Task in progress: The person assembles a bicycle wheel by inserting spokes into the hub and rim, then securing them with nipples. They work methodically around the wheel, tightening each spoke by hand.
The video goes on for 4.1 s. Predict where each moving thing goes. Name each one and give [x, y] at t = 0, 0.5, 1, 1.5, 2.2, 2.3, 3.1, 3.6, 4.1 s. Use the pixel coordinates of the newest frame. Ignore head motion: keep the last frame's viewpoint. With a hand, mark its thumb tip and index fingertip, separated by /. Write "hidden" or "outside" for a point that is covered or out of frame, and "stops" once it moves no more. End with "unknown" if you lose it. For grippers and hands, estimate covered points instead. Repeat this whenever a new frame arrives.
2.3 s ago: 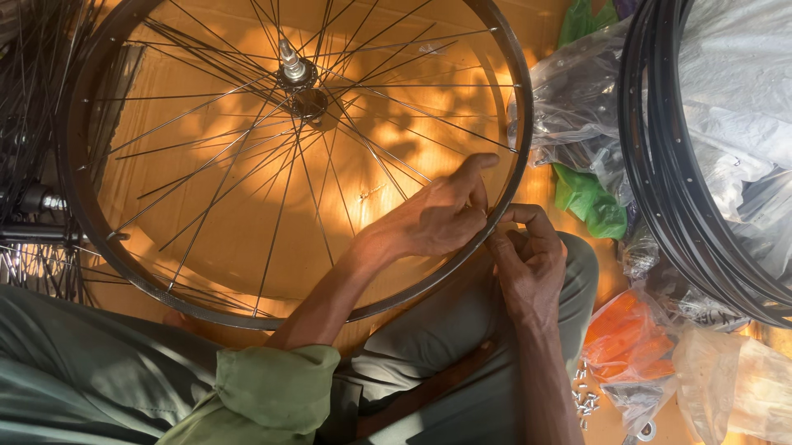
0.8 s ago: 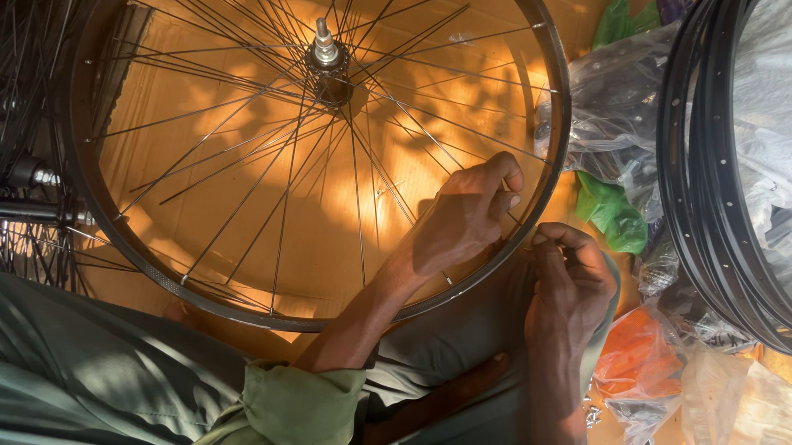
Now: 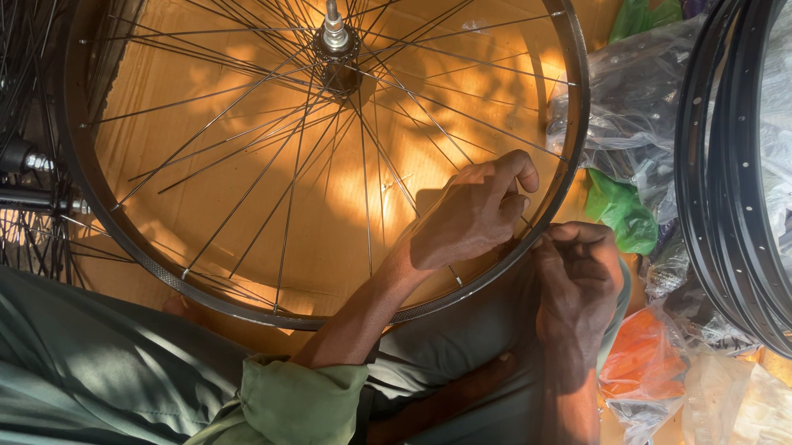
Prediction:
black spoked bicycle wheel: [334, 68] [336, 66] [337, 69] [343, 61] [353, 77] [360, 75] hidden outside outside
left hand: [516, 197]/[520, 183] [519, 200]/[523, 182] [534, 210]/[536, 182] [545, 233]/[542, 171] [547, 237]/[556, 171] [543, 225]/[549, 174] unknown
right hand: [541, 239]/[558, 233] [537, 240]/[557, 231] [535, 239]/[542, 229] [540, 243]/[546, 233] [540, 245]/[545, 234] [540, 245]/[549, 232] [589, 246]/[617, 203] [613, 222]/[637, 189] outside

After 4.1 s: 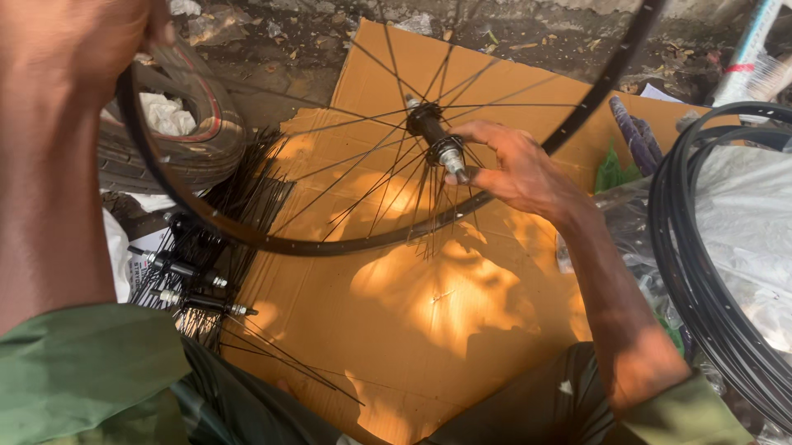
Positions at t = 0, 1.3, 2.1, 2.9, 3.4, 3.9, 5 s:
black spoked bicycle wheel: [423, 124] [448, 88] [419, 194] [408, 201] [408, 202] [406, 198] [406, 207]
right hand: [447, 180]/[449, 134] [445, 99]/[457, 94] [425, 179]/[418, 174] [455, 281]/[447, 278] [428, 267]/[421, 262] [444, 274]/[438, 268] [447, 276]/[440, 273]

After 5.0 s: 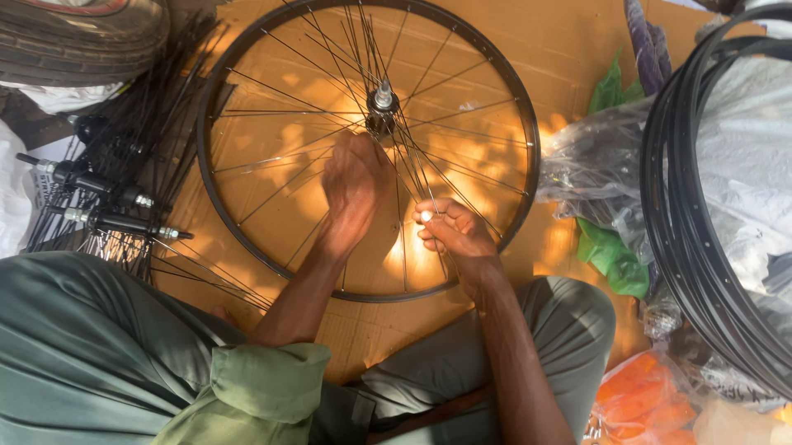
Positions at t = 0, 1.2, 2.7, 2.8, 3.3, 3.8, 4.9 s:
left hand: [379, 145]/[373, 146] [370, 120]/[373, 120] [389, 147]/[385, 162] [370, 150]/[365, 153] [377, 160]/[366, 132] [370, 148]/[364, 138] [467, 173]/[452, 158]
right hand: [426, 217]/[418, 213] [436, 215]/[426, 209] [436, 216]/[427, 212] [437, 215]/[428, 211] [434, 220]/[427, 208] [434, 221]/[425, 211] [537, 212]/[535, 206]

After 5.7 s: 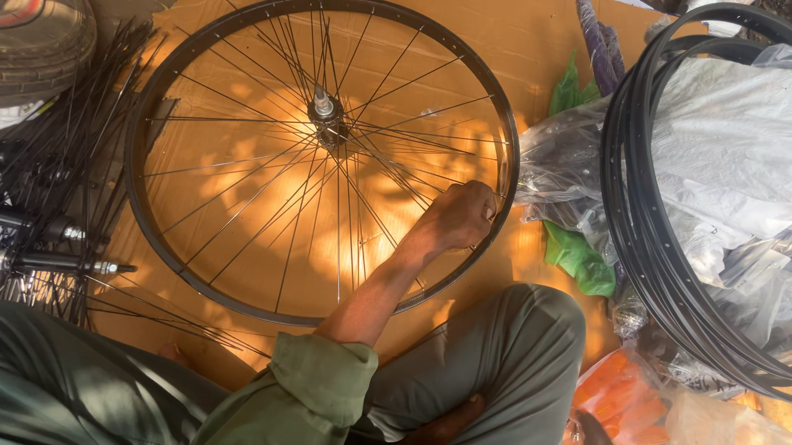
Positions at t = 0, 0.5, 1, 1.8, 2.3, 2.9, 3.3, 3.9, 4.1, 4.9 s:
handful of silver spoke nipples: hidden hidden [661, 395] [541, 236] [534, 236] [532, 229] [528, 239] [515, 240] stops
left hand: [483, 224]/[481, 218] [487, 223]/[486, 216] [492, 205]/[497, 205] [484, 201]/[482, 186] [475, 206]/[477, 196] [487, 205]/[483, 193] [481, 218]/[487, 195] [480, 218]/[484, 192] [475, 231]/[482, 194] [479, 227]/[486, 190]
right hand: [562, 362]/[560, 352] [567, 355]/[569, 347] [656, 366]/[663, 360] [509, 224]/[514, 216] [499, 228]/[507, 226] [503, 224]/[507, 218] [498, 231]/[498, 223] [491, 239]/[496, 225] [487, 241]/[488, 237] [489, 241]/[489, 236]

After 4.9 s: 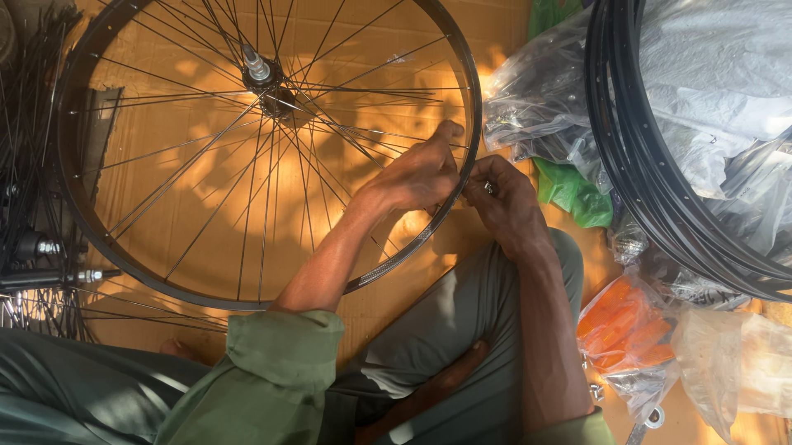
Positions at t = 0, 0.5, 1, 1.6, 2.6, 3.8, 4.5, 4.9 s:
handful of silver spoke nipples: [489, 187] [488, 185] [487, 187] hidden [505, 178] [484, 219] stops
left hand: [451, 173]/[457, 133] [453, 166]/[454, 126] [446, 177]/[452, 134] [443, 223]/[436, 196] [451, 175]/[447, 171] [435, 202]/[437, 175] [433, 203]/[435, 174] [440, 198]/[436, 171]
right hand: [465, 186]/[465, 181] [462, 186]/[465, 177] [467, 187]/[465, 182] [491, 164]/[479, 149] [516, 144]/[500, 159] [458, 216]/[461, 215] [452, 209]/[460, 203] [450, 212]/[449, 204]

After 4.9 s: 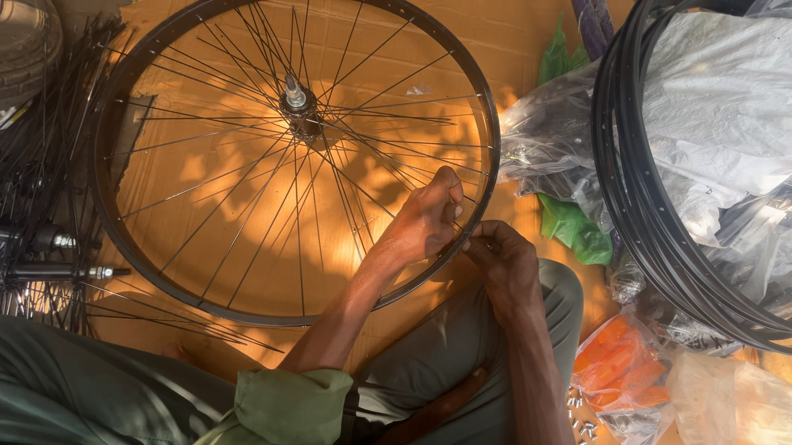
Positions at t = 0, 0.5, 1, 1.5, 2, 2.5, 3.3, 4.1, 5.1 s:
left hand: [453, 225]/[451, 200] [452, 231]/[456, 205] [454, 215]/[452, 208] [455, 229]/[455, 209] [448, 230]/[459, 208] [456, 231]/[463, 211] [450, 226]/[463, 211] [447, 237]/[471, 184] [340, 163]/[330, 118]
right hand: [463, 240]/[462, 233] [471, 241]/[470, 235] [486, 236]/[484, 226] [468, 243]/[477, 238] [460, 244]/[463, 240] [459, 248]/[461, 239] [463, 244]/[463, 244] [464, 240]/[466, 236] [472, 237]/[469, 229]

